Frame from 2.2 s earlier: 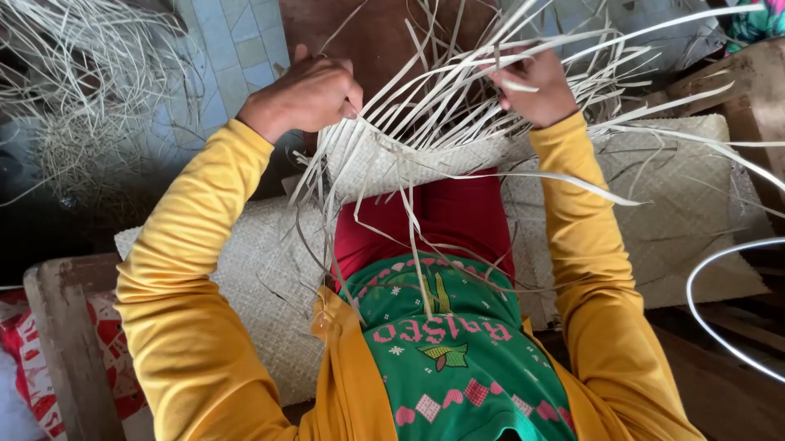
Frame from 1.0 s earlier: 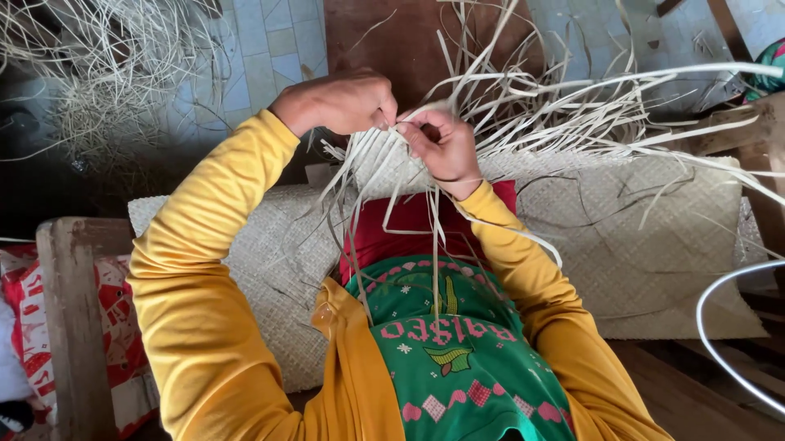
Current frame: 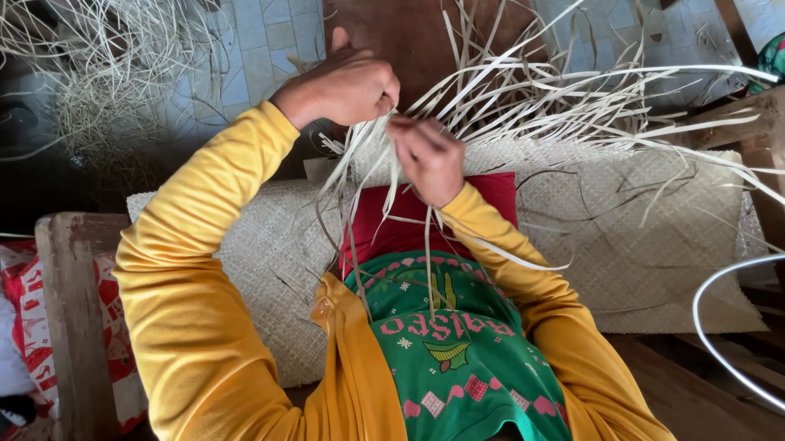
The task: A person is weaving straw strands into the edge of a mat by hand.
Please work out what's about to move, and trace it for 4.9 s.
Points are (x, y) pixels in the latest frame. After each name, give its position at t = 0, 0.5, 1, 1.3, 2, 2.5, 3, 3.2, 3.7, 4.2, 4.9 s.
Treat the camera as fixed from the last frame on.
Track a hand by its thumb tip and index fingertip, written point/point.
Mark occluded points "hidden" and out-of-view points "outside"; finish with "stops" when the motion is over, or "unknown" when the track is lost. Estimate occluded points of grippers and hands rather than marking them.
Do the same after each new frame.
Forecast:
partly woven straw mat with loose strands: (423, 153) (419, 158) (427, 157) (428, 159) (418, 166) (414, 164) (407, 161) (406, 162) (409, 161) stops
left hand: (376, 107)/(372, 113) (382, 109)/(378, 120) (386, 118)/(375, 126) (386, 121)/(379, 129) (386, 122)/(379, 138) (380, 116)/(374, 133) (383, 119)/(389, 123) (390, 120)/(386, 126) (380, 119)/(384, 128) (390, 117)/(379, 127) (392, 124)/(387, 135)
right hand: (393, 141)/(388, 128) (397, 152)/(392, 140) (399, 149)/(394, 148) (400, 152)/(391, 149) (418, 127)/(413, 132) (404, 133)/(406, 125) (408, 118)/(412, 125) (408, 123)/(408, 115) (409, 115)/(415, 120) (417, 115)/(422, 119) (408, 142)/(408, 132)

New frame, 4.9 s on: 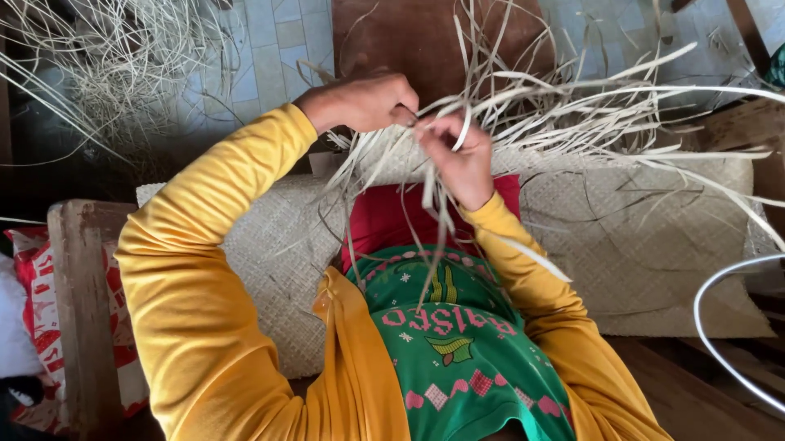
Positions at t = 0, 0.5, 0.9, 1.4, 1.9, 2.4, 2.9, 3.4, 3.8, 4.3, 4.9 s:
left hand: (404, 120)/(398, 131) (398, 119)/(398, 126) (398, 109)/(397, 125) (402, 125)/(395, 135) (405, 126)/(405, 132) (403, 133)/(405, 135) (405, 130)/(390, 136) (403, 127)/(384, 136) (406, 124)/(384, 135) (397, 130)/(391, 134) (407, 136)/(410, 136)
right hand: (419, 138)/(419, 128) (428, 111)/(436, 111) (427, 119)/(433, 116) (406, 177)/(408, 161) (408, 162)/(401, 147) (425, 148)/(414, 145) (434, 136)/(429, 135) (432, 133)/(434, 133) (425, 157)/(424, 143) (406, 175)/(412, 155) (412, 158)/(407, 155)

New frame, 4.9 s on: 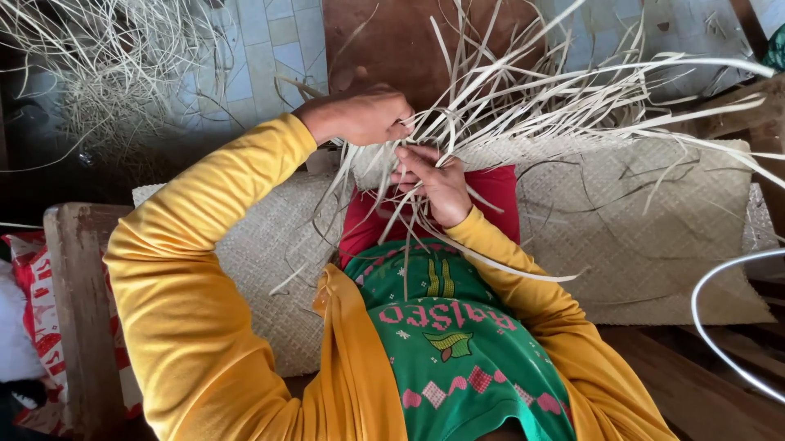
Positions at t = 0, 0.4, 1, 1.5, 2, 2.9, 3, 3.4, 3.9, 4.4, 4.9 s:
left hand: (398, 133)/(401, 132) (390, 139)/(387, 137) (397, 126)/(383, 130) (397, 125)/(382, 133) (399, 131)/(382, 134) (401, 142)/(393, 133) (394, 140)/(390, 130) (400, 135)/(386, 131) (402, 131)/(383, 130) (406, 133)/(390, 131) (407, 132)/(393, 135)
right hand: (404, 155)/(399, 152) (431, 136)/(419, 135) (422, 130)/(421, 123) (404, 159)/(403, 151) (437, 169)/(424, 136) (433, 143)/(422, 141) (450, 132)/(441, 126) (430, 135)/(430, 129) (433, 135)/(434, 129) (411, 162)/(407, 148) (421, 165)/(413, 155)

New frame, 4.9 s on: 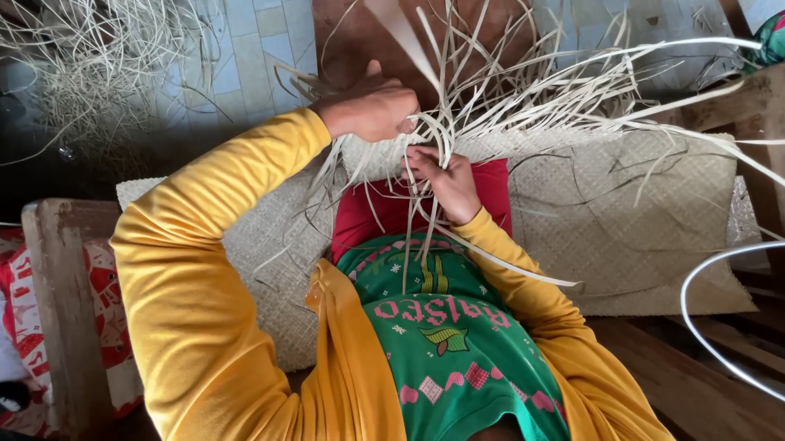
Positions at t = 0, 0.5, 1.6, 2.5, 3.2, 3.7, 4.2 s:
right hand: (416, 161)/(408, 150) (434, 133)/(427, 136) (407, 161)/(407, 150) (442, 176)/(431, 150) (471, 166)/(464, 145) (434, 151)/(431, 146) (412, 155)/(417, 152)

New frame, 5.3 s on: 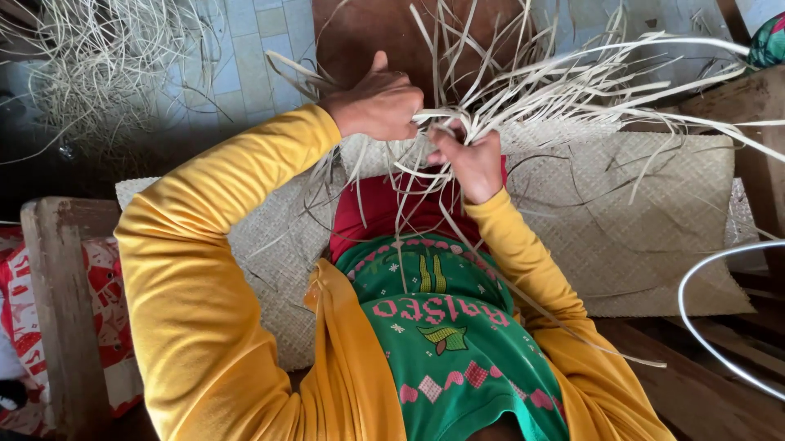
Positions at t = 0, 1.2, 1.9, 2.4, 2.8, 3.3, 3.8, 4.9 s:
left hand: (403, 129)/(389, 125) (410, 128)/(411, 126) (422, 137)/(420, 123) (424, 136)/(421, 125) (421, 136)/(407, 132) (413, 134)/(399, 128) (405, 122)/(399, 128) (419, 125)/(415, 121)
right hand: (436, 136)/(442, 132) (422, 162)/(414, 153) (418, 160)/(416, 157) (421, 160)/(411, 152) (448, 147)/(439, 144) (437, 132)/(437, 140) (425, 161)/(423, 152) (426, 159)/(435, 138)

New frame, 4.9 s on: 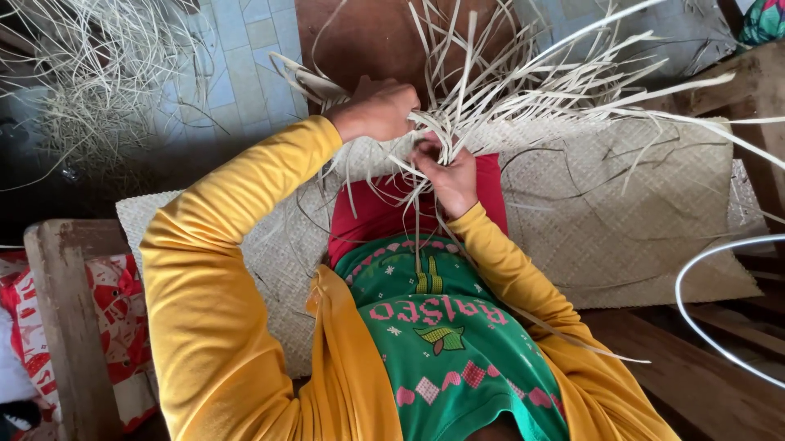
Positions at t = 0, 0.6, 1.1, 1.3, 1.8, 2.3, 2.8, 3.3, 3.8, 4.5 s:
partly woven straw mat with loose strands: (411, 147) (409, 147) (409, 147) (411, 146) (409, 148) (413, 149) (411, 149) (414, 148) (423, 146) (434, 145)
left hand: (407, 125)/(403, 122) (409, 130)/(398, 126) (400, 130)/(394, 130) (401, 125)/(399, 129) (402, 140)/(395, 136) (404, 129)/(396, 128) (405, 123)/(397, 127) (408, 126)/(403, 123) (418, 136)/(404, 130) (412, 132)/(403, 126)
right hand: (415, 159)/(423, 138) (425, 157)/(426, 142) (427, 155)/(432, 127) (420, 160)/(415, 151) (439, 131)/(433, 135) (434, 133)/(429, 128) (424, 151)/(423, 142) (427, 157)/(428, 145) (497, 132)/(441, 101) (668, 205)/(552, 198)

